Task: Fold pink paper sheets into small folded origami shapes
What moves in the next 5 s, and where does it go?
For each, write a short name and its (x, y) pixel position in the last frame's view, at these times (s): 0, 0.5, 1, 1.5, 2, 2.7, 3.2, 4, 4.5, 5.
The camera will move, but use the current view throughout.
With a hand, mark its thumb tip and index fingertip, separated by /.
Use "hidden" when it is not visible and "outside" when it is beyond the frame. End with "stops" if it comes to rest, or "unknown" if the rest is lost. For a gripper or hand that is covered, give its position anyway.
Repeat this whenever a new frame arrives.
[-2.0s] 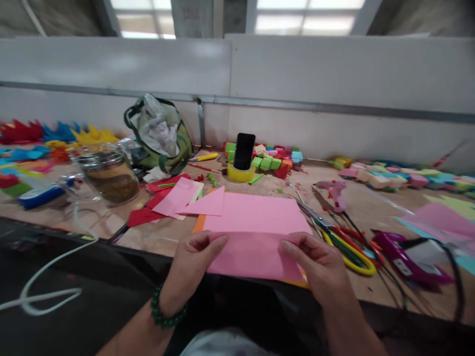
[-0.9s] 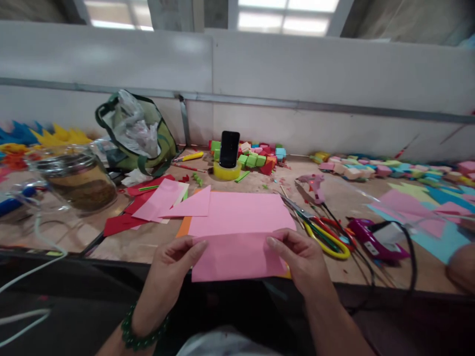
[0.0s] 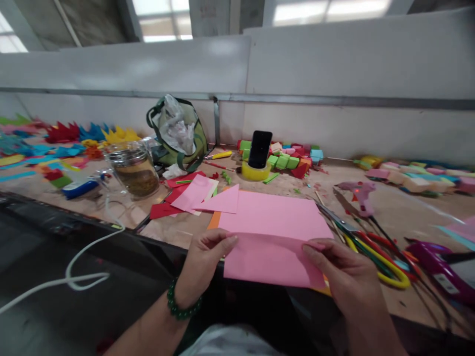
creased pink origami paper sheet: (270, 259) (268, 257) (268, 256) (271, 230) (275, 231) (270, 229) (274, 233) (270, 238) (272, 233) (262, 232)
left hand: (238, 239)/(235, 247) (240, 237)/(236, 246) (240, 235)/(233, 246) (248, 217)/(253, 199) (250, 232)/(271, 233) (243, 230)/(265, 249) (241, 232)/(263, 249) (229, 249)/(234, 253) (251, 241)/(241, 209) (254, 260)/(258, 260)
right hand: (303, 248)/(305, 249) (300, 246)/(302, 246) (301, 245)/(302, 245) (293, 224)/(298, 211) (290, 230)/(291, 215) (282, 247)/(265, 252) (296, 263)/(289, 270) (287, 263)/(272, 261) (302, 251)/(295, 259) (289, 241)/(276, 236)

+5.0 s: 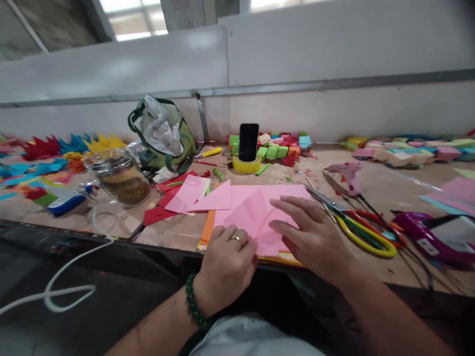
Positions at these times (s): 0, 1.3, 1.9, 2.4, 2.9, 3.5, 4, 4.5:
creased pink origami paper sheet: (256, 223) (265, 223) (264, 221) (262, 223) (262, 222) (271, 246) (269, 229) (263, 224)
left hand: (251, 251)/(255, 251) (237, 247)/(250, 245) (240, 232)/(235, 241) (241, 246)/(260, 239) (242, 243)/(236, 215) (253, 277)/(270, 261) (240, 242)/(246, 249) (238, 230)/(234, 241)
right hand: (282, 228)/(269, 225) (300, 242)/(282, 236) (289, 222)/(285, 209) (281, 237)/(269, 239) (312, 235)/(293, 232) (299, 244)/(289, 246) (298, 242)/(284, 232) (281, 222)/(289, 211)

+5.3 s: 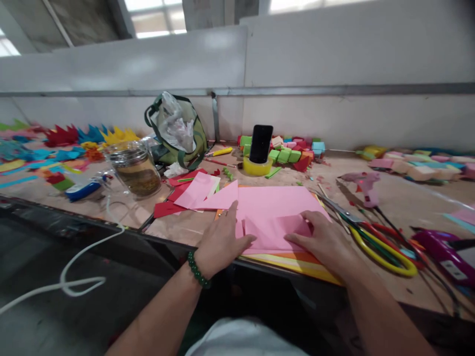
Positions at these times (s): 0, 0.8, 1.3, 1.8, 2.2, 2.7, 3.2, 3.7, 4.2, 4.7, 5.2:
creased pink origami paper sheet: (273, 232) (280, 234) (280, 232) (279, 237) (282, 238) (273, 230) (278, 230) (273, 228) (276, 230) (273, 231) (271, 232)
left hand: (252, 236)/(237, 203) (259, 222)/(251, 220) (254, 217)/(242, 232) (246, 218)/(242, 230) (248, 218)/(241, 233) (246, 213)/(244, 221) (257, 227)/(261, 229) (258, 245)/(266, 249) (231, 242)/(256, 244) (251, 244)/(263, 241) (241, 236)/(243, 222)
right hand: (289, 232)/(297, 220) (295, 233)/(304, 227) (307, 226)/(317, 203) (320, 221)/(331, 201) (321, 221)/(329, 203) (302, 214)/(307, 200) (291, 220)/(290, 205) (276, 244)/(265, 250) (312, 259)/(298, 264) (288, 253)/(271, 247) (317, 255)/(302, 258)

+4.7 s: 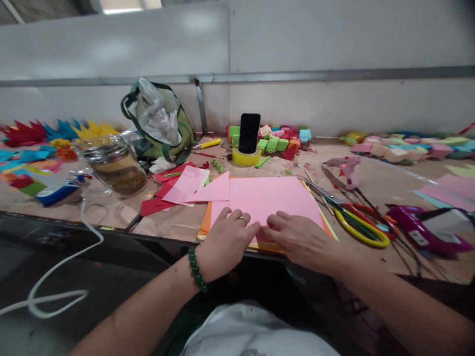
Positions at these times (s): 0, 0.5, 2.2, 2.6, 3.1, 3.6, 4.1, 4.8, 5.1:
creased pink origami paper sheet: (263, 218) (262, 219) (257, 218) (255, 218) (257, 220) (260, 219) (266, 227) (265, 220) (267, 237)
left hand: (243, 232)/(254, 228) (232, 225)/(234, 212) (225, 230)/(232, 234) (228, 223)/(228, 215) (223, 243)/(243, 232) (226, 232)/(231, 211) (261, 258)/(272, 249) (231, 236)/(246, 238) (237, 240)/(250, 239)
right hand: (278, 237)/(262, 234) (305, 237)/(292, 241) (285, 223)/(281, 229) (278, 216)/(277, 202) (293, 232)/(281, 234) (306, 234)/(290, 234) (301, 236)/(286, 235) (303, 231)/(284, 222) (300, 236)/(282, 239)

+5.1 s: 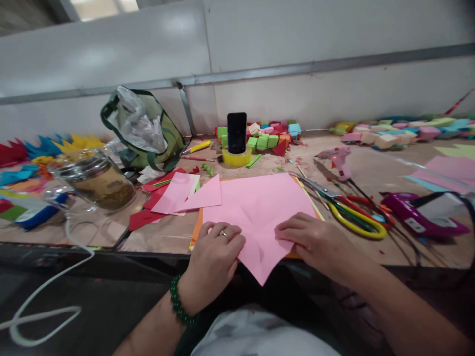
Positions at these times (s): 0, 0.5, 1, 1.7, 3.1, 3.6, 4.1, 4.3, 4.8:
creased pink origami paper sheet: (261, 241) (264, 238) (259, 221) (261, 226) (269, 210) (260, 208) stops
left hand: (231, 248)/(244, 245) (229, 244)/(242, 238) (230, 222)/(225, 231) (265, 255)/(259, 232) (270, 259)/(261, 229) (261, 255)/(262, 239) (259, 253)/(261, 240) (260, 253)/(260, 239) (264, 253)/(265, 236)
right hand: (295, 237)/(276, 242) (302, 236)/(282, 238) (289, 223)/(285, 204) (281, 238)/(270, 239) (291, 236)/(275, 239) (277, 221)/(282, 226) (267, 217)/(275, 221) stops

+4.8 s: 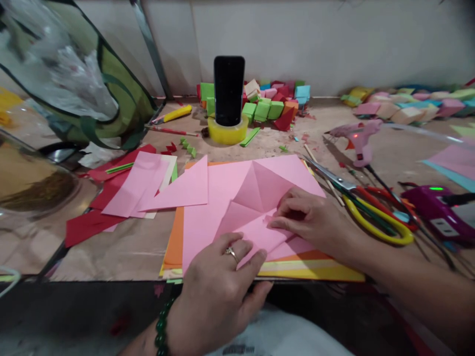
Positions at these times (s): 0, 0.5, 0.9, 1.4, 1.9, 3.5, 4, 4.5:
creased pink origami paper sheet: (258, 209) (258, 209) (258, 208) (259, 209) (262, 210) (271, 213) (276, 211) (269, 215)
left hand: (267, 278)/(269, 252) (268, 278)/(267, 254) (275, 281)/(273, 259) (283, 286)/(280, 258) (278, 283)/(279, 256) (273, 246)/(271, 246) (261, 242)/(264, 244) (266, 273)/(271, 251)
right hand: (269, 220)/(277, 223) (269, 219)/(277, 224) (270, 220)/(278, 223) (273, 233)/(275, 210) (287, 233)/(287, 203) unknown

